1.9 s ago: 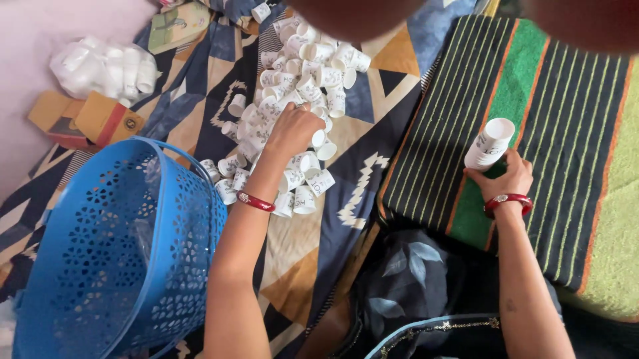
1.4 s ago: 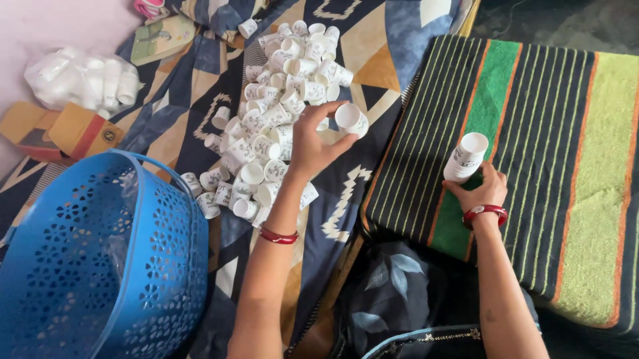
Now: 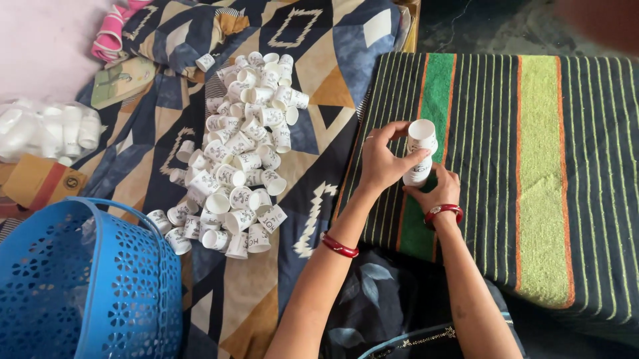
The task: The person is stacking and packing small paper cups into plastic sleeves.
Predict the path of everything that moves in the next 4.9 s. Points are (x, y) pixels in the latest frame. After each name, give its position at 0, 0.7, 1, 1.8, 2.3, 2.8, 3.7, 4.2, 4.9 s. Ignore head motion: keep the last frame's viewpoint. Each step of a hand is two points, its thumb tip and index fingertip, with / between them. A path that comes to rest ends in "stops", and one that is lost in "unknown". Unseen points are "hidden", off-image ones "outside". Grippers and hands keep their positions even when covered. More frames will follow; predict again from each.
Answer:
stack of white paper cups: (417, 168) (417, 165) (415, 169) (406, 159) (403, 162) (419, 165) stops
small white paper cup: (421, 138) (418, 147) (413, 154) (394, 142) (391, 147) (419, 153) hidden hidden hidden
small white paper cup: (274, 182) (274, 182) (274, 182) (274, 182) (274, 182) (274, 182) hidden hidden (410, 121)
left hand: (426, 152)/(412, 127) (420, 160)/(408, 136) (418, 164)/(405, 141) (399, 151)/(387, 137) (398, 157)/(387, 140) (414, 167)/(401, 140) (287, 179)/(262, 171) (288, 171)/(265, 156) (404, 139)/(391, 113)

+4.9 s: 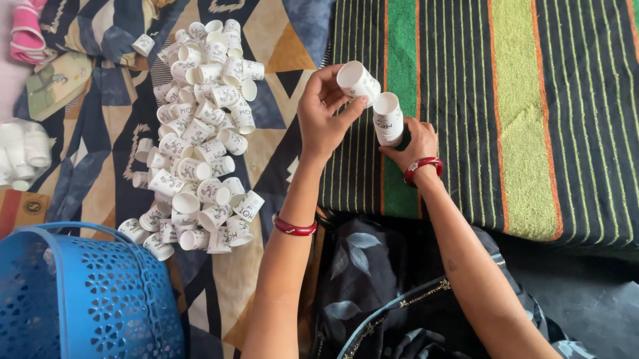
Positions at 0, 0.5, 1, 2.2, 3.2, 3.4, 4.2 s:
stack of white paper cups: (387, 121) (388, 124) (386, 122) (400, 118) (390, 126) (389, 126) (386, 132)
small white paper cup: (358, 83) (385, 97) (383, 106) hidden hidden hidden hidden
small white paper cup: (249, 205) (249, 205) (249, 205) (249, 205) (254, 200) (263, 179) (375, 101)
left hand: (363, 99)/(343, 71) (389, 111)/(373, 79) (388, 119)/(372, 86) (315, 156)/(305, 140) (253, 201)/(251, 184) (272, 186)/(260, 160) (384, 111)/(348, 66)
right hand: (383, 150)/(401, 122) (381, 150)/(398, 122) (380, 151)/(398, 122) (390, 153)/(410, 132) (381, 158)/(400, 135) stops

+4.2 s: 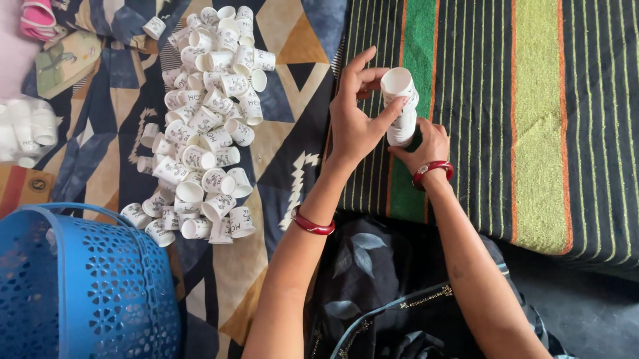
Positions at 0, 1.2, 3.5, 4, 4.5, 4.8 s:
stack of white paper cups: (401, 124) (376, 121) hidden hidden (428, 179) (434, 173)
small white paper cup: (397, 88) (394, 107) hidden hidden hidden hidden
clear plastic sleeve: hidden hidden (118, 232) (46, 238) (134, 115) (327, 96)
left hand: (404, 99)/(371, 51) (403, 118)/(374, 73) (114, 249)/(98, 232) (12, 229)/(5, 229) (9, 77)/(32, 96) outside/(227, 15)

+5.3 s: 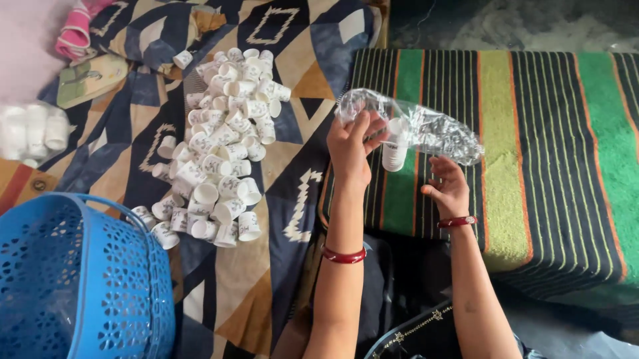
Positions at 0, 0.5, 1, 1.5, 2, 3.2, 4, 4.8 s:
clear plastic sleeve: (414, 124) (415, 135) (424, 145) (411, 111) (332, 116) (334, 143) (347, 144) (402, 95)
left hand: (365, 114)/(363, 105) (372, 125)/(369, 117) (400, 134)/(396, 119) (380, 125)/(396, 107) (371, 129)/(380, 125) (377, 129)/(369, 118) (380, 134)/(373, 128) (382, 140)/(378, 137)
right hand: (420, 187)/(439, 158) (472, 163)/(464, 159) (477, 163)/(471, 155) (454, 142)/(454, 134) (395, 118)/(400, 107) (407, 117)/(405, 116) (418, 127)/(419, 123) (416, 138)/(419, 135)

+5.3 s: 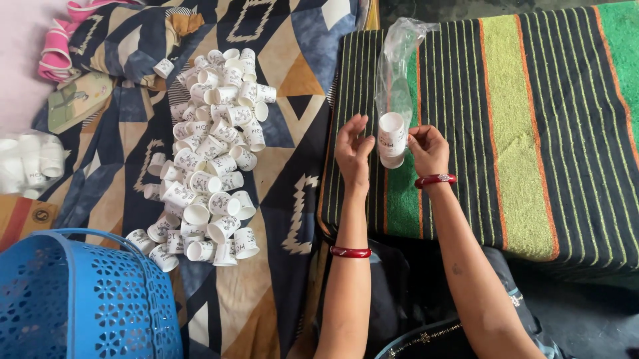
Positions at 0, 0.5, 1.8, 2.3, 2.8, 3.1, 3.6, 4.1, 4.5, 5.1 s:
clear plastic sleeve: (396, 85) (391, 95) (393, 109) (392, 114) (390, 114) (396, 116) (394, 116) (400, 126) stops
left hand: (372, 138)/(362, 121) (401, 146)/(379, 126) (399, 143)/(372, 117) (397, 147)/(376, 126) (401, 159)/(384, 134) (402, 160)/(386, 139) (405, 157)/(377, 124) (406, 161)/(392, 139) (400, 159)/(383, 126) (404, 135)/(387, 114)
right hand: (407, 136)/(410, 132) (413, 131)/(419, 110) (384, 155)/(397, 130) (386, 174)/(405, 114) (378, 149)/(394, 114) (380, 155)/(395, 125) (389, 160)/(397, 136) (400, 169)/(415, 111) (388, 150)/(400, 122) (390, 150)/(399, 124)

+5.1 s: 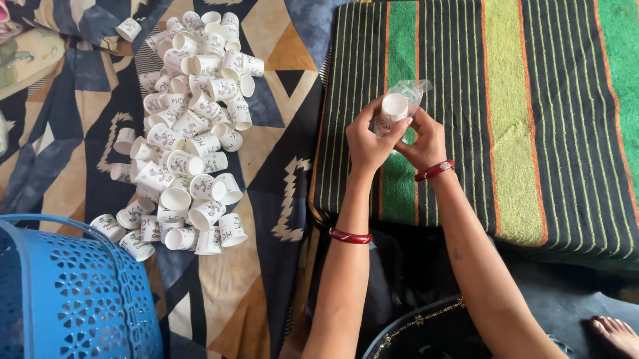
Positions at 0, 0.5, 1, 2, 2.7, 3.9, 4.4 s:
stack of white paper cups: (391, 116) (388, 121) (394, 120) (416, 121) (412, 116) (419, 148) (426, 134)
clear plastic sleeve: (398, 110) (393, 118) (396, 122) (409, 121) (409, 112) (420, 136) (438, 113)
left hand: (406, 120)/(387, 95) (402, 132)/(387, 112) (409, 141)/(388, 109) (398, 131)/(335, 93) (430, 130)/(399, 86) (418, 122)/(399, 95) (438, 152)/(416, 118)
right hand: (386, 135)/(397, 107) (393, 138)/(414, 85) (386, 133)/(403, 92) (448, 111)/(452, 94) (419, 126)/(419, 119) (427, 112)/(430, 103) (455, 108)/(468, 47)

